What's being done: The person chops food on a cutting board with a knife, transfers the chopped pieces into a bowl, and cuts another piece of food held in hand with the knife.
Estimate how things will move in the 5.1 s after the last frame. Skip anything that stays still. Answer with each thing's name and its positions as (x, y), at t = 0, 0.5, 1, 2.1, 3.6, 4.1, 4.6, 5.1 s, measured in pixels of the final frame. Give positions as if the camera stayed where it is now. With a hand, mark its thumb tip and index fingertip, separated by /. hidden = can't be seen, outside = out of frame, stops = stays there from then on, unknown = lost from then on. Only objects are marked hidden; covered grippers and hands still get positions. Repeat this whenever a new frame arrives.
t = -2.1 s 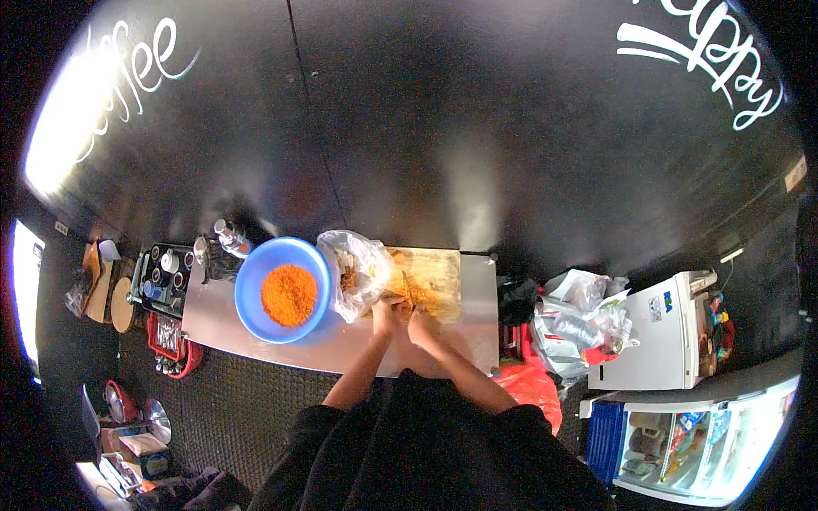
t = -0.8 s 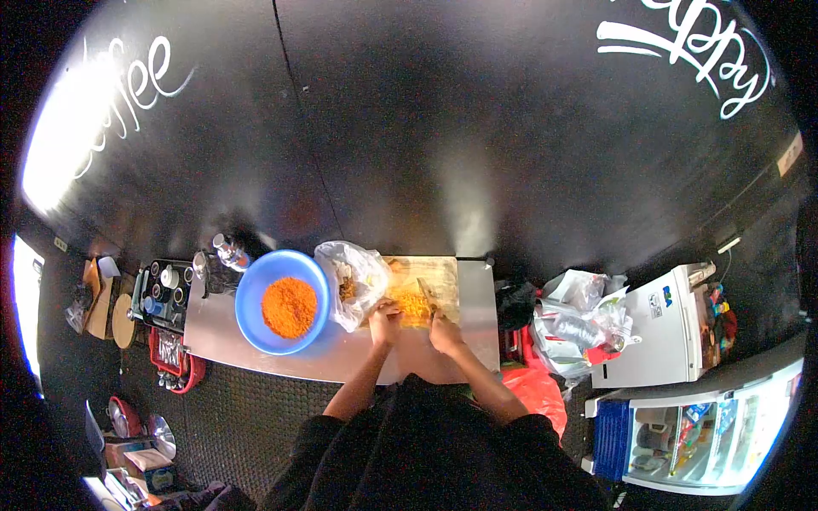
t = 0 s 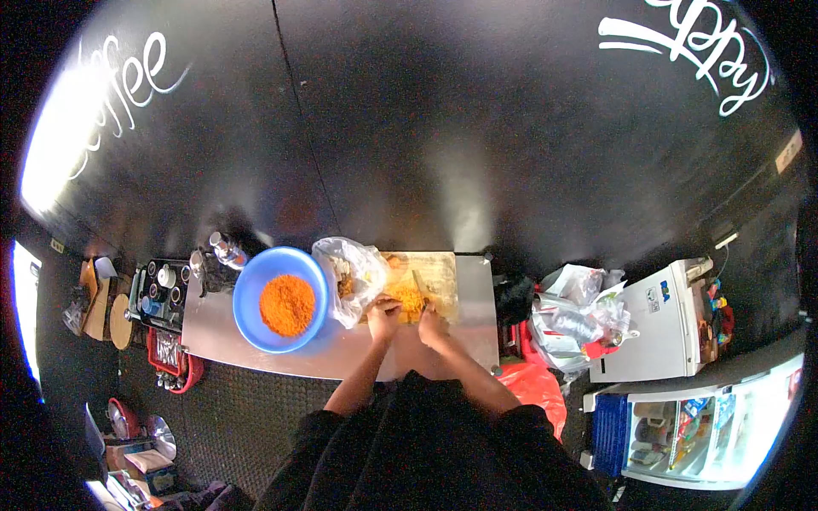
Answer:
black-handled kitchen knife: (422, 293) (417, 299) (414, 296) (417, 308) (450, 312) (433, 297) (433, 300) (447, 305)
left hand: (399, 308)/(397, 303) (404, 311)/(402, 307) (404, 311)/(402, 308) (395, 311)/(400, 304) (414, 282)/(408, 278) (418, 285)/(408, 278) (434, 296)/(397, 264) (413, 281)/(408, 278)
right hand: (426, 315)/(433, 303) (415, 319)/(425, 313) (414, 318)/(421, 311) (413, 313)/(415, 317) (458, 310)/(452, 330) (444, 315)/(456, 308) (444, 318)/(456, 312) (460, 322)/(473, 319)

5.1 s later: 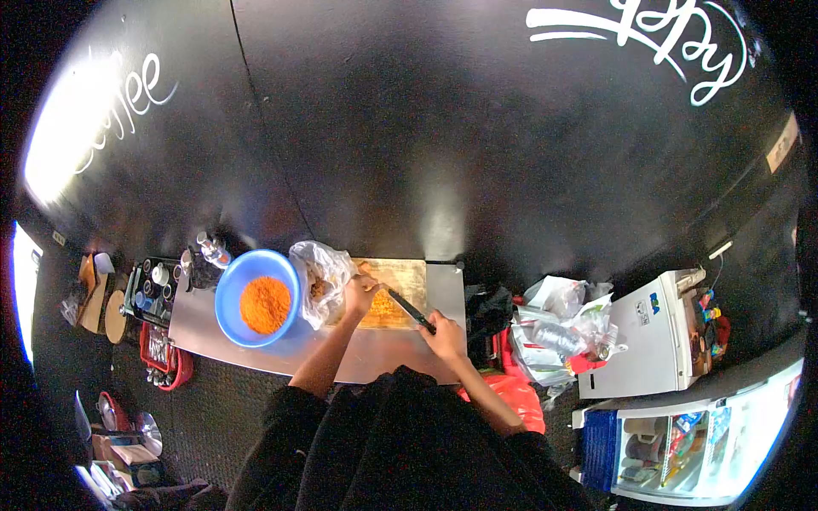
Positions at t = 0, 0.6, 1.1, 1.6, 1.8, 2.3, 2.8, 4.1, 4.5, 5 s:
black-handled kitchen knife: (408, 308) (411, 303) (389, 294) (413, 312) (416, 318) (386, 319) (392, 308) (260, 314) (252, 326) (260, 328)
pile of chopped orange root: (385, 310) (385, 310) (385, 310) (385, 310) (385, 310) (379, 311) (383, 294) (258, 299) (259, 308) (259, 308)
left hand: (380, 286)/(375, 282) (357, 300)/(360, 281) (341, 301)/(345, 284) (367, 300)/(363, 296) (378, 310)/(371, 298) (375, 313)/(378, 299) (379, 299)/(381, 286) (264, 306)/(254, 281) (259, 292)/(251, 278) (251, 297)/(251, 292)
right hand: (420, 326)/(434, 323) (417, 317)/(425, 319) (398, 296)/(399, 284) (423, 320)/(427, 323) (420, 331)/(425, 335) (388, 331)/(391, 334) (397, 314)/(397, 326) (267, 316)/(264, 329) (262, 329)/(256, 342) (268, 330)/(265, 344)

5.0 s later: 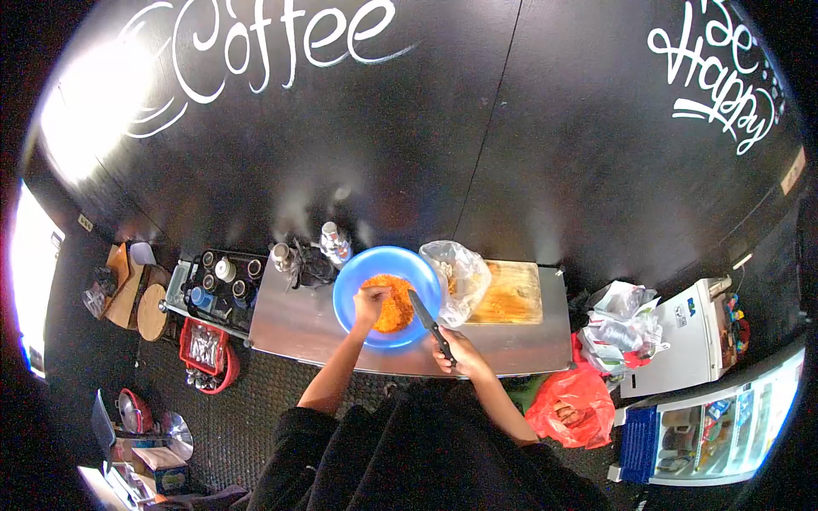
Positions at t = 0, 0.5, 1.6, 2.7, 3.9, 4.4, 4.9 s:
black-handled kitchen knife: (431, 324) (421, 316) (417, 311) (517, 300) (500, 323) (510, 317) (457, 305)
small bunch of chopped orange root bits: (504, 304) (504, 304) (504, 304) (504, 304) (495, 311) (506, 307) (445, 287)
left hand: (386, 295)/(385, 289) (363, 280)/(387, 280) (366, 283)/(383, 285) (490, 308)/(490, 307) (492, 315)/(492, 304) (501, 309)/(500, 300) (442, 291)/(438, 284)
right hand: (443, 325)/(435, 340) (427, 328)/(426, 336) (428, 324)/(429, 327) (528, 308)/(531, 302) (498, 333)/(501, 337) (512, 324)/(508, 330) (461, 313)/(458, 319)

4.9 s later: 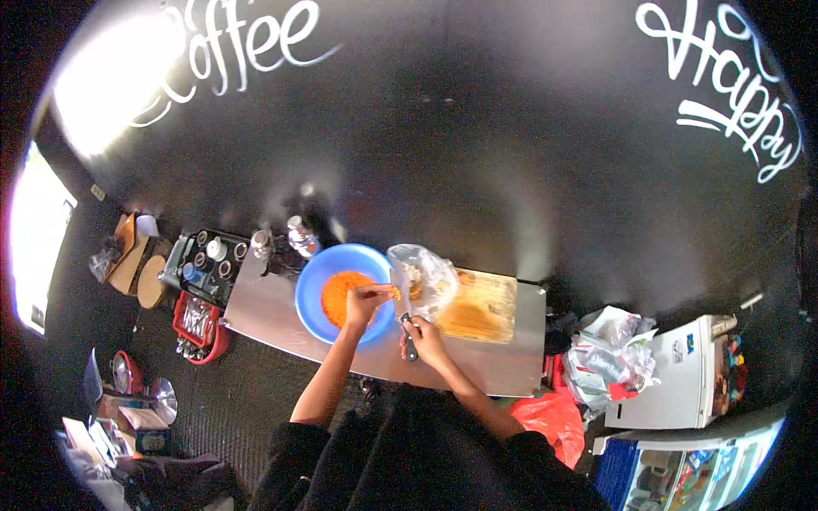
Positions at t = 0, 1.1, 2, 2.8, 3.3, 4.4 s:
black-handled kitchen knife: (404, 314) (374, 325) (475, 333) (488, 348) (485, 347) (354, 317)
small bunch of chopped orange root bits: (395, 294) (358, 302) hidden hidden hidden hidden
left hand: (392, 297)/(390, 290) (358, 295)/(357, 292) (423, 317)/(426, 313) (463, 328)/(466, 324) (467, 322)/(468, 317) (339, 284)/(334, 270)
right hand: (406, 323)/(404, 329) (379, 334)/(375, 341) (478, 344)/(475, 349) (495, 356)/(497, 353) (494, 356)/(491, 359) (365, 321)/(359, 331)

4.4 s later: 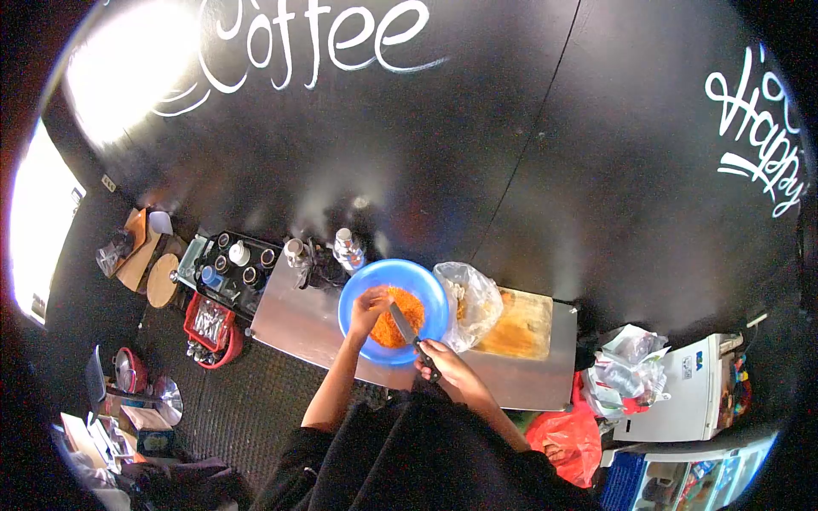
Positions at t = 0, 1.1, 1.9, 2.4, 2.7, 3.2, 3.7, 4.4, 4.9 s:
black-handled kitchen knife: (412, 337) (455, 347) (576, 346) (564, 341) (586, 325) (626, 328) (615, 333) (620, 358) (620, 362)
orange turmeric root piece: (506, 298) (506, 298) (506, 290) (526, 314) (555, 308) (593, 317) (600, 335) (611, 338) (617, 340)
left hand: (392, 303)/(385, 287) (430, 312)/(434, 303) (511, 301)/(511, 296) (531, 313)/(530, 315) (553, 296)/(557, 298) (594, 326)/(596, 311) (598, 334)/(602, 325) (609, 349)/(612, 326) (620, 355)/(616, 326)
right hand: (423, 342)/(416, 351) (464, 357)/(456, 363) (579, 357)/(574, 363) (567, 349)/(561, 357) (589, 339)/(582, 342) (621, 349)/(622, 331) (618, 351)/(615, 329) (626, 370)/(631, 339) (626, 373)/(633, 342)

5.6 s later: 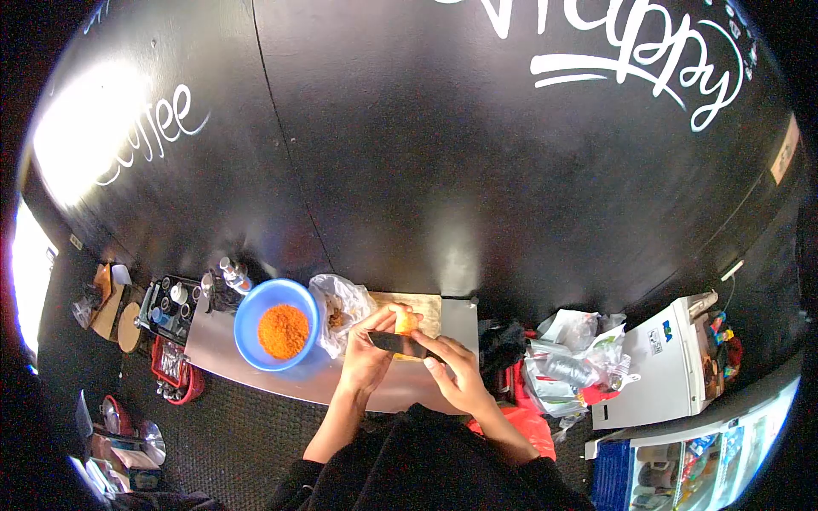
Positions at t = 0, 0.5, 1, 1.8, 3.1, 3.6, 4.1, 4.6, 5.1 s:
black-handled kitchen knife: (406, 346) (405, 339) (409, 338) (405, 306) (333, 306) (331, 280) (249, 290) (241, 301) (248, 291)
orange turmeric root piece: (405, 322) (405, 319) (403, 317) (396, 325) (269, 301) (259, 281) (261, 273) (252, 283) (254, 280)
left hand: (408, 337)/(407, 310) (409, 331)/(407, 310) (407, 329)/(406, 310) (400, 339)/(395, 310) (258, 299)/(271, 296) (247, 281)/(260, 272) (246, 288)/(263, 260) (247, 297)/(254, 266) (252, 297)/(254, 267)
right hand: (428, 361)/(418, 333) (424, 357)/(419, 331) (422, 357)/(420, 327) (416, 332)/(409, 315) (327, 316)/(338, 316) (328, 294)/(336, 289) (263, 308)/(266, 273) (254, 320)/(254, 283) (261, 315)/(259, 290)

